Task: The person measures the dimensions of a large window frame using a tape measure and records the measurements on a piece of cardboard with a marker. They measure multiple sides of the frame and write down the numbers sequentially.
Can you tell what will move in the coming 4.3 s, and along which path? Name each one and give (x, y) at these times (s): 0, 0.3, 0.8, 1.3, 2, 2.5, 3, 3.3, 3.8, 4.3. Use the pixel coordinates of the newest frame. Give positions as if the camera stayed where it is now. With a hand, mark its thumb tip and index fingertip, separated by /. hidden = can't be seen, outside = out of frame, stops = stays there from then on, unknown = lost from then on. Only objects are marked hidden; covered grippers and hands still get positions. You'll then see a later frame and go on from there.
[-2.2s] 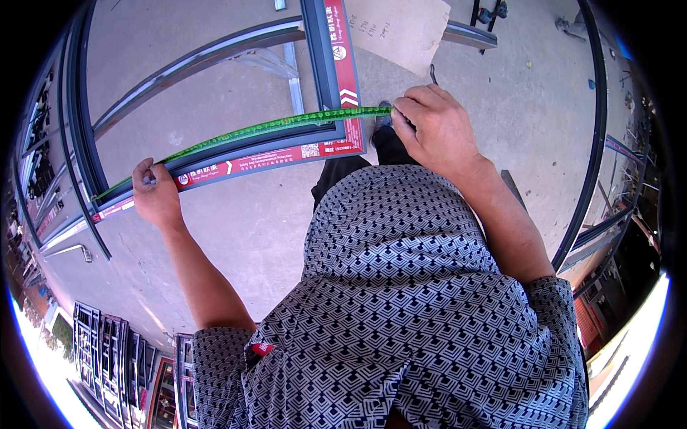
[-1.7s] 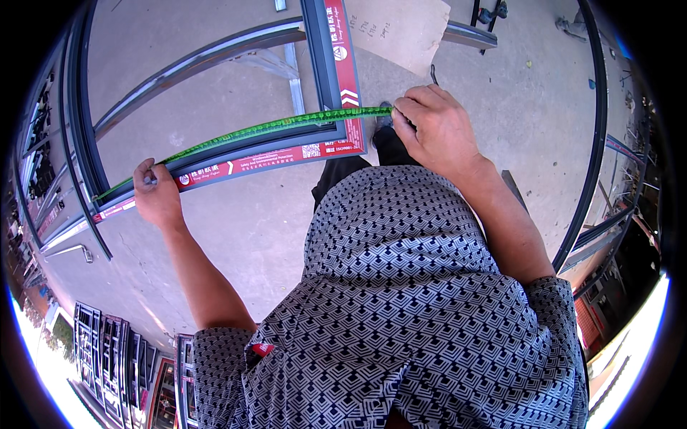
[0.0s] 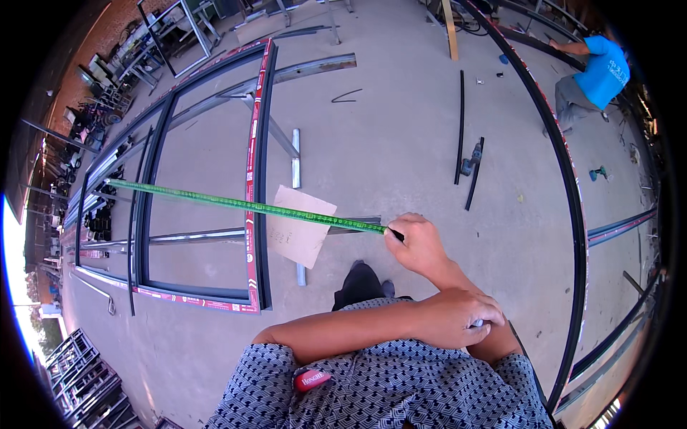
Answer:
green tape measure: (268, 209) (259, 181) (303, 109) (288, 69) (242, 55) (227, 64) (227, 66) (227, 66) (232, 60) (234, 59)
white marker pen: (477, 323) (467, 306) (399, 142) (325, 115) (218, 81) (236, 80) (232, 80) (231, 80) (228, 83) (227, 84)
left hand: (487, 327)/(497, 322) (475, 317)/(481, 317) (413, 140)/(415, 141) (335, 101)/(339, 106) (221, 69)/(229, 73) (216, 71)/(223, 69) (215, 73)/(220, 71) (215, 72)/(220, 70) (212, 73)/(215, 72) (211, 74)/(214, 73)
right hand: (389, 234)/(391, 232) (395, 221)/(396, 218) (433, 130)/(433, 130) (404, 60)/(404, 61) (318, 35)/(321, 36) (292, 37)/(296, 37) (288, 39)/(291, 40) stops

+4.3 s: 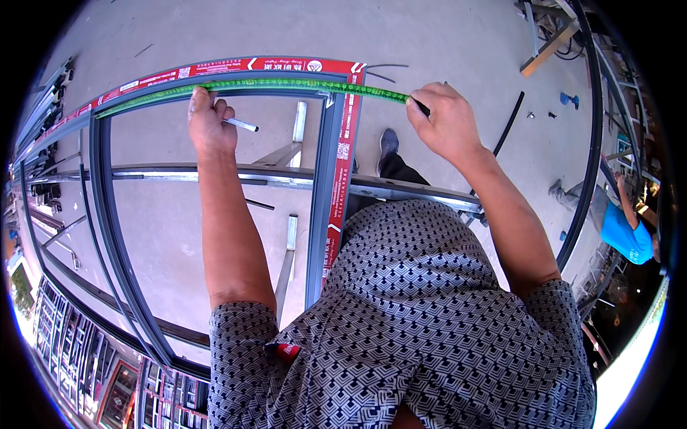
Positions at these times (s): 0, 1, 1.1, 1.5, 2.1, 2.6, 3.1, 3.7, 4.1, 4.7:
green tape measure: (268, 83) (274, 83) (275, 83) (275, 85) (273, 84) (276, 83) (281, 81) (279, 81) (305, 75) (290, 47)
white marker pen: (240, 124) (238, 125) (239, 126) (239, 128) (240, 127) (255, 157) (405, 156) (453, 195) (388, 163) (369, 168)
left hand: (201, 88)/(207, 87) (199, 90)/(203, 90) (199, 90)/(203, 91) (197, 91)/(203, 93) (198, 91)/(203, 90) (221, 105)/(230, 104) (438, 155)/(436, 156) (479, 204)/(485, 186) (425, 166)/(427, 159) (406, 171)/(402, 166)
right hand: (415, 104)/(415, 99) (416, 106)/(417, 102) (417, 106)/(417, 102) (418, 109)/(419, 105) (419, 107)/(419, 104) (418, 106)/(420, 103) (412, 104)/(415, 104) (406, 99)/(409, 101) (414, 95)/(417, 102) (402, 84)/(408, 94)

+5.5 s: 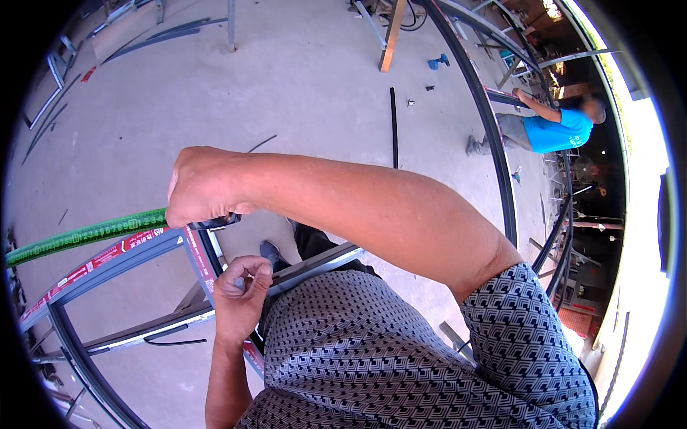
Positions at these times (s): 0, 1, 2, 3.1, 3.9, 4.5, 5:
green tape measure: (97, 232) (91, 243) (130, 263) (137, 258) (148, 249) stops
white marker pen: (238, 283) (240, 283) (168, 292) (160, 285) stops
left hand: (270, 268)/(268, 264) (269, 269)/(268, 264) (120, 273)/(133, 264) (114, 267)/(120, 263) stops
right hand: (189, 220)/(200, 219) (194, 219)/(208, 222) (264, 209)/(264, 202) (254, 212)/(258, 207) stops

